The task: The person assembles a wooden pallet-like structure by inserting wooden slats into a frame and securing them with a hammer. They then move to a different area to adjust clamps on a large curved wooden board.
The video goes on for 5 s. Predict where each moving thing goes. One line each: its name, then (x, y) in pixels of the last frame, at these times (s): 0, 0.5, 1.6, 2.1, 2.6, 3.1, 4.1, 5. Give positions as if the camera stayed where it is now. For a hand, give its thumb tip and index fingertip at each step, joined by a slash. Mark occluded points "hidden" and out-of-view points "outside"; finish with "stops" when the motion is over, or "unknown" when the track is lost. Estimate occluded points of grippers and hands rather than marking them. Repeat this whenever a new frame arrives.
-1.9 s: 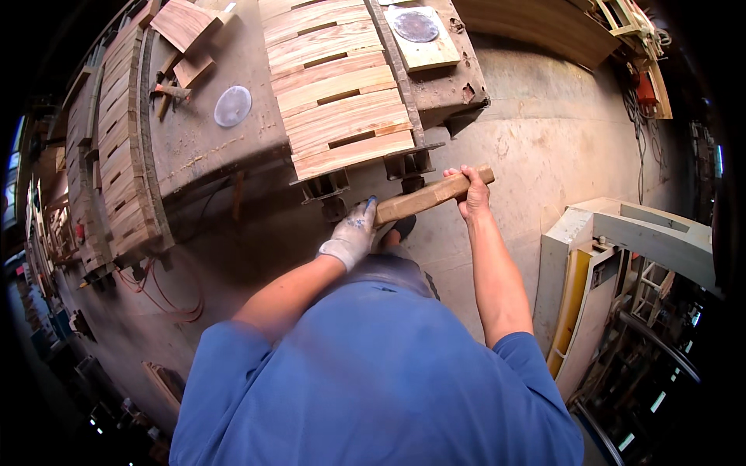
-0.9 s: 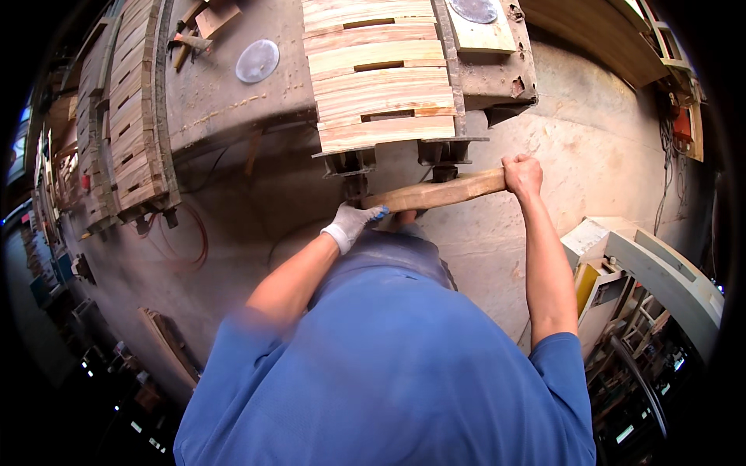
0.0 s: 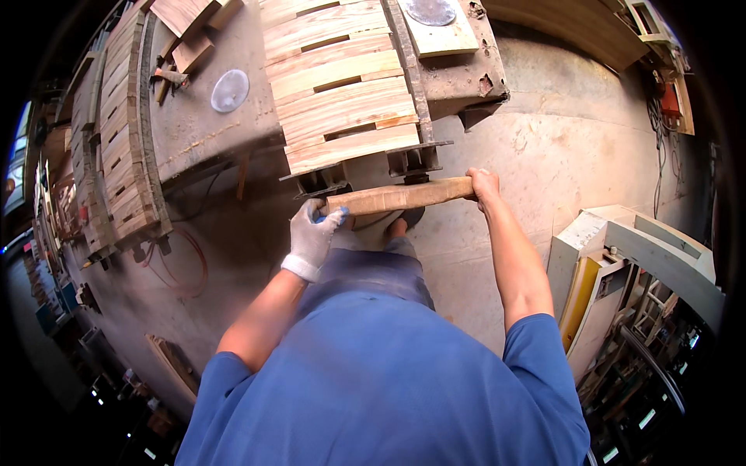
left hand: (341, 215)/(331, 208) (348, 213)/(340, 213) (366, 221)/(356, 220) (370, 211)/(365, 196) (382, 214)/(374, 197) (359, 205)/(349, 191) (204, 204)/(209, 196) (146, 119)/(140, 116)
right hand: (468, 171)/(467, 175) (466, 161)/(468, 173) (448, 169)/(443, 177) (448, 166)/(445, 175) (435, 172)/(433, 178) (465, 190)/(465, 204) (302, 214)/(334, 221) (268, 64)/(287, 38)

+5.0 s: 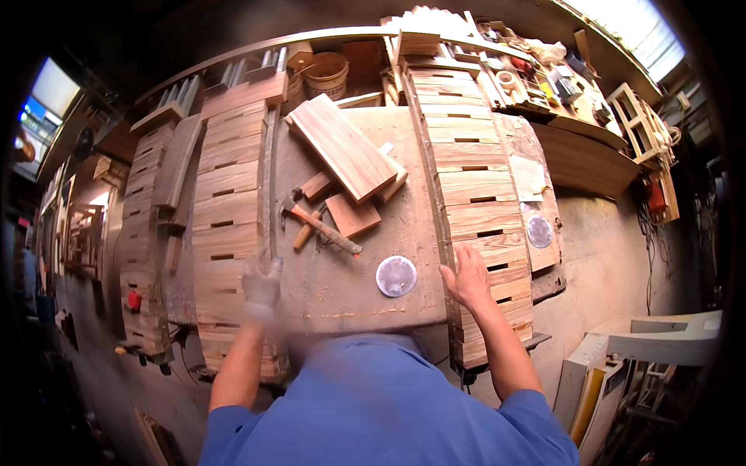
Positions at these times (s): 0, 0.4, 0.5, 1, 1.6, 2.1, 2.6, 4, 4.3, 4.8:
left hand: (279, 262)/(264, 251) (265, 221)/(240, 198) (265, 225)/(242, 199) (262, 231)/(241, 203) unknown
right hand: (444, 269)/(459, 249) (443, 233)/(477, 210) (441, 234)/(476, 211) (447, 239)/(478, 216) stops

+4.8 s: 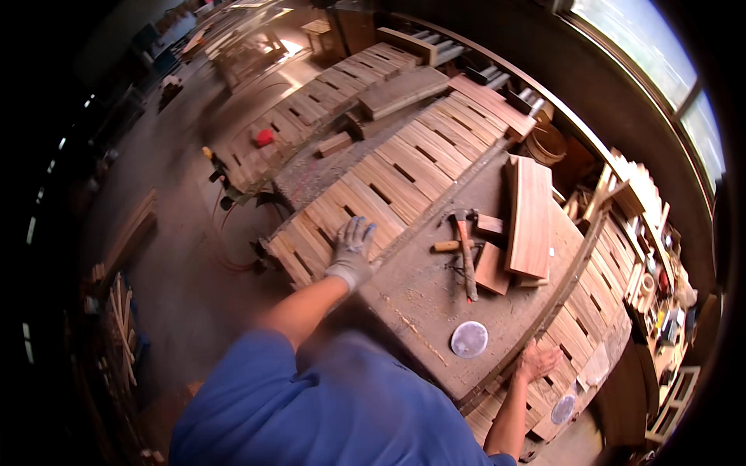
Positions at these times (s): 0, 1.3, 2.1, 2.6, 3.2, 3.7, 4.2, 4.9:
left hand: (380, 259)/(370, 225) (360, 295)/(352, 258) (358, 292)/(350, 262) (369, 298)/(363, 275) (319, 337)/(318, 329) (268, 350)/(269, 345) (241, 346)/(244, 346) (203, 318)/(206, 320)
right hand: (533, 342)/(560, 347) (440, 298)/(454, 278) (525, 266)/(554, 252) (446, 256)/(454, 233) (328, 286)/(318, 268) (350, 289)/(345, 266) (266, 286)/(268, 273) (176, 298)/(172, 292)

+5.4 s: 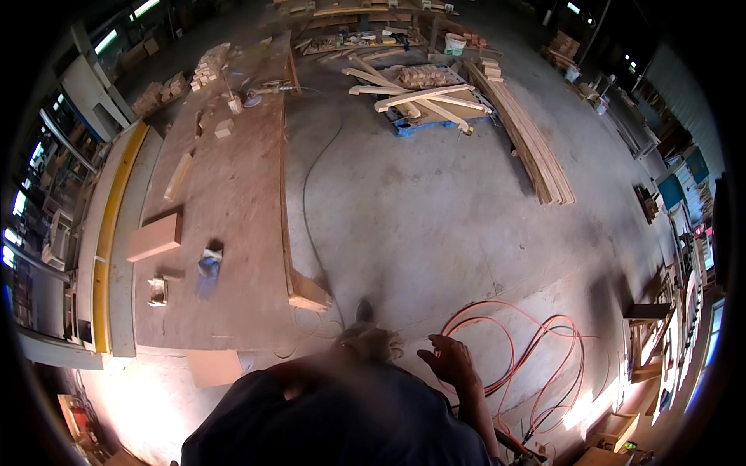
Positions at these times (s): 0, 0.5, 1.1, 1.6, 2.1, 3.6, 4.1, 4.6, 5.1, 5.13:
left hand: (399, 351)/(396, 345) (374, 293)/(374, 287) (371, 257)/(363, 253) (388, 203)/(383, 208) (344, 170)/(335, 166) (289, 201)/(261, 194) (287, 199)/(261, 191) (297, 191)/(278, 186) (321, 218)/(315, 220) (319, 222)/(315, 225)
right hand: (420, 354)/(433, 339) (431, 303)/(442, 294) (430, 233)/(436, 231) (432, 207)/(434, 209) (396, 175)/(403, 176) (377, 159)/(380, 162) (374, 156)/(382, 160) (374, 161)/(379, 164) (379, 166)/(387, 173) (380, 170)/(387, 177)

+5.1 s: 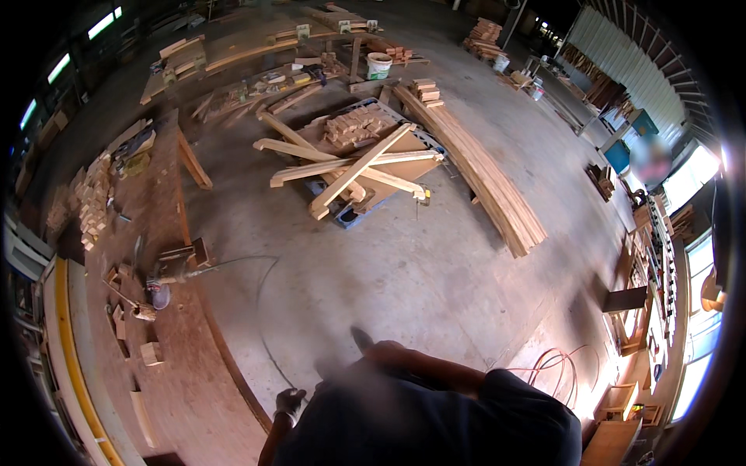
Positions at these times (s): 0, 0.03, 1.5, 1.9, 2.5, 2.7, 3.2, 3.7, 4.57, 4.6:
left hand: (306, 395)/(297, 391) (305, 397)/(298, 394) (295, 318)/(296, 320) (301, 275)/(299, 274) (317, 267)/(314, 273) (325, 271)/(320, 271) (348, 271)/(343, 270) (363, 262)/(358, 262) (361, 249)/(360, 249) (362, 251)/(361, 251)
right hand: (365, 368)/(373, 362) (367, 370)/(374, 365) (423, 344)/(424, 349) (402, 315)/(399, 320) (378, 373)/(374, 381) (385, 363)/(381, 370) (387, 381)/(383, 384) (357, 376)/(353, 380) (340, 346)/(337, 348) (339, 346)/(337, 348)

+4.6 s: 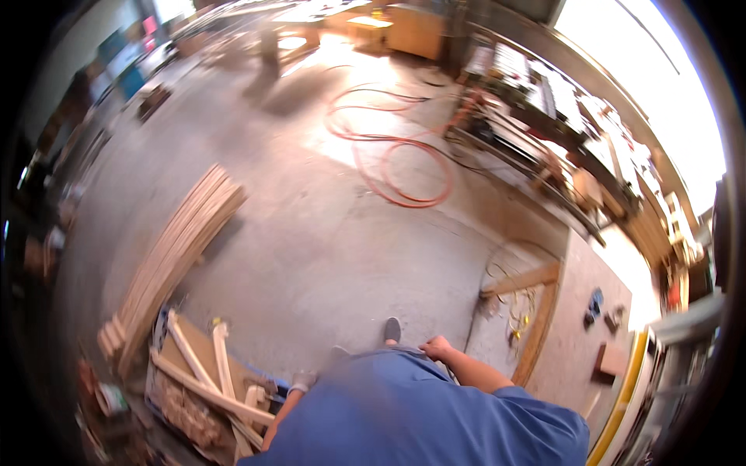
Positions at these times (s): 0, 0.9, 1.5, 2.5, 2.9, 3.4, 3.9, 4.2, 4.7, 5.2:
left hand: (315, 375)/(314, 374) (311, 345)/(305, 346) (316, 365)/(315, 363) (329, 367)/(327, 366) (332, 364)/(329, 365) (336, 357)/(332, 357) (332, 350)/(329, 354) (330, 362)/(329, 365) (325, 322)/(323, 324) (291, 280)/(294, 286)
right hand: (422, 352)/(422, 351) (420, 359)/(423, 363) (424, 355)/(429, 360) (430, 345)/(433, 348) (434, 346)/(438, 347) (442, 329)/(438, 331) (441, 334)/(446, 335) (439, 324)/(442, 327) (428, 286)/(433, 290) (405, 250)/(408, 255)

